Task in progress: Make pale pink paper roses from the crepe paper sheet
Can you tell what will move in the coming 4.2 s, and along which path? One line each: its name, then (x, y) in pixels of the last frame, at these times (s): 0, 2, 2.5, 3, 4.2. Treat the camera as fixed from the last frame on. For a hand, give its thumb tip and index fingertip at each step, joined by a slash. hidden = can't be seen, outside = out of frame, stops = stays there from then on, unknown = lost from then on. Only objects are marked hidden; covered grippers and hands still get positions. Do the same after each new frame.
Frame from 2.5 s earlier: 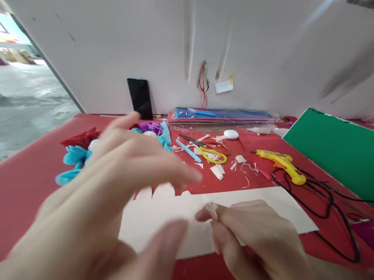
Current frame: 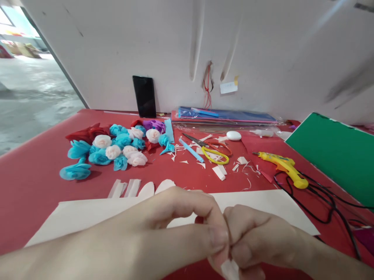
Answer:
pale pink paper rosebud on a stick: (230, 269) hidden (211, 204) (209, 205) (208, 205)
right hand: (229, 267)/outside (225, 200)/(235, 211) (225, 210)/(221, 218) stops

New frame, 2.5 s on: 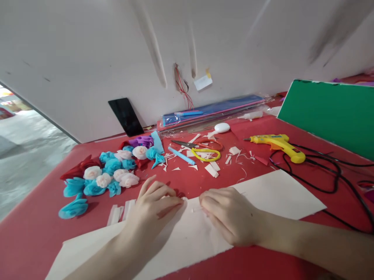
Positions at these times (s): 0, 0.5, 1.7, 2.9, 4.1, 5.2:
pale pink paper rosebud on a stick: (195, 208) (192, 210) (192, 210) (192, 210) (157, 251) (173, 198)
pale pink crepe paper petal: (184, 201) (184, 201) (183, 201) (182, 198) (178, 196) (181, 187)
left hand: (177, 198)/(182, 205) (177, 199)/(184, 197) (179, 197)/(181, 202) (176, 191)/(179, 198) (154, 194)/(159, 229) (174, 201)/(176, 206)

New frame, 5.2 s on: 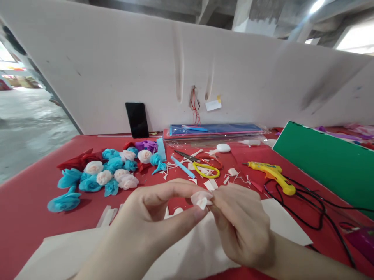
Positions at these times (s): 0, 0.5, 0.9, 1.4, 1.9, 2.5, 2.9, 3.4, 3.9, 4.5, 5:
pale pink paper rosebud on a stick: (203, 203) (202, 203) (199, 200) (197, 198) (196, 192) (195, 188) (193, 187) (189, 187) (187, 187) (186, 188) (185, 196)
pale pink crepe paper petal: (199, 196) (201, 196) (202, 197) (200, 194) (200, 189) (196, 184) (195, 183) (192, 184) (191, 186) (190, 187) (190, 198)
left hand: (205, 205)/(211, 208) (208, 206)/(214, 204) (203, 201)/(211, 199) (205, 190)/(205, 190) (199, 186)/(197, 186) (200, 186)/(204, 194) (200, 188)/(200, 196) (193, 189)/(197, 195) (195, 190)/(195, 199) (195, 187)/(193, 201) (195, 194)/(197, 203)
right hand: (218, 207)/(204, 216) (215, 205)/(202, 216) (212, 201)/(204, 216) (211, 199)/(202, 207) (209, 194)/(199, 196) (206, 194)/(196, 192) (205, 192)/(198, 193) (202, 195)/(196, 207) (195, 196)/(191, 202) (199, 199)/(195, 209) (201, 204)/(197, 219)

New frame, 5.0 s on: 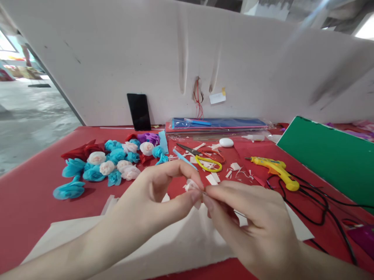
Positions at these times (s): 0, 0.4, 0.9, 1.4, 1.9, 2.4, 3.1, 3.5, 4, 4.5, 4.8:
pale pink paper rosebud on a stick: (190, 187) (189, 192) (187, 197) (187, 197) (191, 206) (196, 193) (194, 207) (191, 202) (195, 203) (192, 213) (193, 213)
pale pink crepe paper petal: (195, 189) (198, 208) (198, 214) (198, 215) (202, 227) (200, 205) (203, 221) (201, 215) (201, 216) (198, 228) (200, 230)
left hand: (200, 185)/(203, 194) (199, 197)/(200, 202) (194, 201)/(197, 204) (191, 205)/(196, 207) (191, 219)/(196, 218) (196, 179)/(207, 194) (195, 212)/(198, 214) (201, 205)/(197, 212) (182, 191)/(205, 181) (180, 215)/(209, 205) (187, 214)/(205, 206)
right hand: (207, 196)/(202, 211) (206, 203)/(207, 231) (200, 208)/(215, 239) (200, 208)/(216, 245) (197, 215)/(205, 244) (197, 208)/(218, 237) (202, 216)/(208, 241) (200, 210)/(213, 241) (201, 212)/(217, 241) (200, 217)/(211, 245) (198, 216)/(209, 247)

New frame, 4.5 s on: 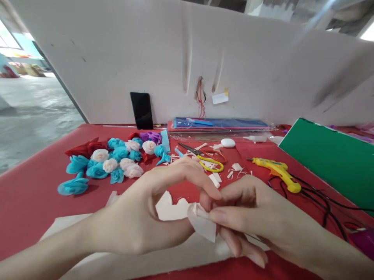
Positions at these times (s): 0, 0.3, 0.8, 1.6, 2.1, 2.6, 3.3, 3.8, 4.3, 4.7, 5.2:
pale pink paper rosebud on a stick: (198, 210) (199, 210) (203, 212) (202, 248) (203, 245) (199, 242) (206, 225) hidden hidden hidden (191, 212)
pale pink crepe paper petal: (203, 225) (206, 227) (212, 232) (202, 231) (211, 229) (204, 232) (215, 220) (209, 198) (207, 196) (201, 203) (198, 207)
left hand: (185, 213)/(215, 203) (191, 211)/(212, 204) (189, 201)/(198, 221) (200, 213)/(207, 229) (208, 232)/(208, 250) (209, 217)/(203, 230) (189, 218)/(189, 241) unknown
right hand: (205, 214)/(216, 242) (203, 213)/(215, 243) (211, 214)/(224, 244) (217, 216)/(207, 228) (223, 215)/(214, 227) (221, 214)/(215, 229) (233, 225)/(210, 225) (229, 210)/(214, 213) (246, 209)/(219, 217) (237, 204)/(211, 220) (215, 207)/(208, 218)

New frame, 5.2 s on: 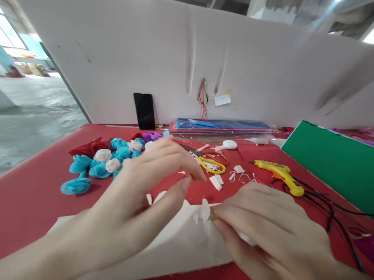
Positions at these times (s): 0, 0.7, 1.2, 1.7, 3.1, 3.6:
pale pink paper rosebud on a stick: (198, 215) (217, 190) (206, 201) (213, 193) (207, 206) (212, 200)
pale pink crepe paper petal: (205, 210) (213, 204) (210, 220) (215, 208) (210, 222) (214, 218)
left hand: (183, 178)/(201, 191) (208, 196)/(217, 204) (216, 209)/(225, 207) (211, 191)/(219, 201) (204, 174)/(210, 208) (199, 194)/(219, 202)
right hand: (223, 211)/(215, 222) (217, 194)/(213, 219) (210, 204)/(221, 237) (218, 195)/(220, 224) (217, 208)/(218, 243) (221, 205)/(222, 238)

